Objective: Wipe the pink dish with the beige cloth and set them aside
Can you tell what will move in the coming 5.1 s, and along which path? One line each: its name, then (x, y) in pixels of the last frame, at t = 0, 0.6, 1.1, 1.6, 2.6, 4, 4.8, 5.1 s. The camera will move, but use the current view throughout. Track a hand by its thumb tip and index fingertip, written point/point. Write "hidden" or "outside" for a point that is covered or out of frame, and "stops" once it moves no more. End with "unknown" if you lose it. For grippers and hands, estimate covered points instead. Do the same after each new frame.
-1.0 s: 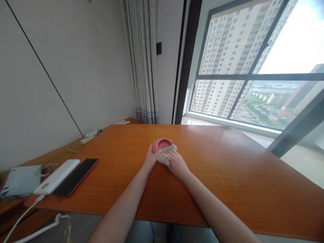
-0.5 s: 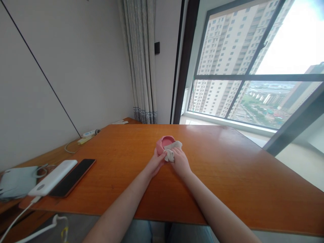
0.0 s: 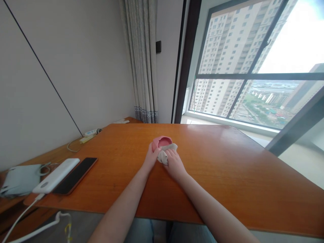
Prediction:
pink dish: (161, 144) (166, 143) (162, 144) (168, 141) (155, 141) (168, 150) (163, 151) (171, 158)
beige cloth: (166, 153) (172, 151) (167, 153) (174, 149) (162, 152) (177, 146) (173, 147) (177, 147)
left hand: (160, 147)/(158, 142) (166, 148)/(160, 141) (158, 144)/(159, 141) (167, 149)/(165, 142) (155, 143)/(161, 143) (164, 147)/(167, 141) (158, 143)/(161, 142) (161, 145)/(172, 149)
right hand: (164, 159)/(162, 156) (168, 156)/(166, 157) (166, 159)/(164, 159) (171, 155)/(169, 155) (165, 161)/(159, 148) (177, 149)/(178, 139) (172, 149)/(172, 141) (178, 149)/(175, 148)

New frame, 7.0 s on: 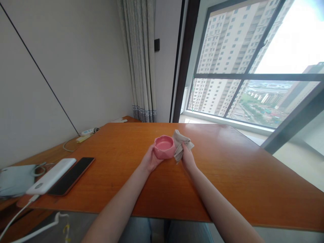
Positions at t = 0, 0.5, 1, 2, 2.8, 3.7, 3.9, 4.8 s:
pink dish: (164, 147) (158, 143) (170, 149) (169, 156) (171, 151) (168, 154) (167, 159) (172, 154)
beige cloth: (181, 144) (171, 149) (182, 147) (178, 143) (182, 144) (180, 143) (180, 145) (182, 153)
left hand: (156, 143)/(161, 141) (152, 140)/(152, 136) (160, 144)/(167, 143) (162, 146)/(170, 147) (161, 145)/(168, 145) (161, 147)/(166, 146) (163, 150)/(167, 150) (166, 151)/(167, 149)
right hand: (182, 142)/(179, 139) (171, 146)/(168, 142) (177, 149)/(176, 137) (176, 149)/(173, 143) (178, 147)/(176, 140) (176, 147)/(174, 143) unknown

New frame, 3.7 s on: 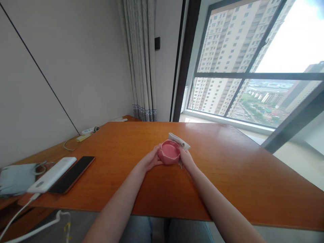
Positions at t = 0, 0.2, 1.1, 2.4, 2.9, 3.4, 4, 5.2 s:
pink dish: (169, 153) (167, 158) (173, 153) (171, 153) (170, 149) (168, 147) (162, 139) (215, 145)
beige cloth: (180, 142) (181, 144) (182, 152) (182, 158) (181, 156) (180, 153) (175, 150) (166, 166)
left hand: (162, 145)/(167, 145) (164, 149)/(168, 149) (167, 150)/(167, 148) (161, 144)/(168, 152) (162, 145)/(165, 147) (164, 147)/(166, 146) (157, 142)/(157, 140) (165, 148)/(164, 148)

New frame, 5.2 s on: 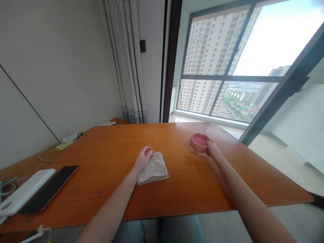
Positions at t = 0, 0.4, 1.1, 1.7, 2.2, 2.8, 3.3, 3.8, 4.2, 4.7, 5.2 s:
pink dish: (200, 143) (210, 150) stops
beige cloth: (154, 169) (154, 169) (153, 167) (152, 161) (157, 150) (158, 151) (157, 151) (158, 152) (158, 154) (157, 153) (154, 150)
left hand: (153, 150)/(153, 150) (155, 159)/(156, 156) (163, 173)/(160, 171) (138, 145)/(139, 146) (136, 153)/(132, 156) (137, 154)/(136, 156) (136, 155)/(135, 155) (136, 156)/(135, 158) (136, 155)/(134, 156) (138, 152)/(135, 147) (157, 157)/(161, 149)
right hand: (205, 142)/(207, 141) (217, 147)/(217, 148) (220, 147)/(217, 148) (162, 162)/(165, 162) (175, 150)/(179, 152) (177, 152)/(179, 155) (178, 156)/(179, 155) (179, 159)/(179, 158) (179, 164)/(178, 164) (168, 158)/(170, 160) (162, 157)/(159, 157)

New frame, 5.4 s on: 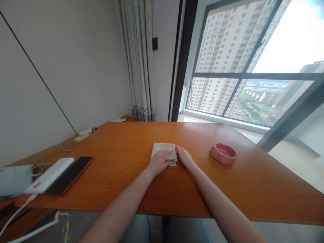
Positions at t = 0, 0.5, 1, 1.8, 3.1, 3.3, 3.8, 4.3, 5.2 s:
beige cloth: (165, 153) (164, 153) (164, 153) (240, 180) (243, 184) stops
left hand: (169, 161)/(174, 154) (163, 150)/(163, 151) (160, 154)/(157, 147) (160, 156)/(157, 149) (164, 155)/(164, 157) (163, 153)/(164, 156) (162, 154)/(163, 156) (163, 155)/(162, 154) (165, 154)/(162, 158)
right hand: (175, 149)/(172, 150) (173, 154)/(169, 149) (171, 154)/(172, 150) (256, 183)/(246, 173) (163, 159)/(159, 159) (162, 155)/(160, 155) (160, 155)/(164, 154) (162, 156)/(164, 156) (163, 154)/(165, 155)

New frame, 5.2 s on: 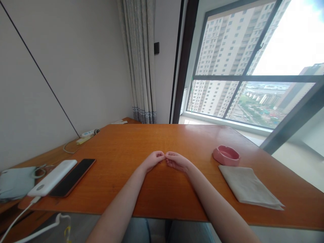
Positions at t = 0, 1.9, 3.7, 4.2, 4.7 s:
pink dish: (226, 156) (214, 152) (107, 149) stops
beige cloth: (247, 186) (247, 186) (238, 183) (157, 172) (98, 179)
left hand: (167, 156)/(165, 160) (169, 157)/(170, 157) (124, 155)/(124, 147) (146, 172)/(154, 167) (88, 176)/(85, 167)
right hand: (165, 156)/(167, 157) (212, 158)/(218, 160) (242, 175)/(249, 181) (168, 162)/(164, 159) (173, 170)/(168, 180)

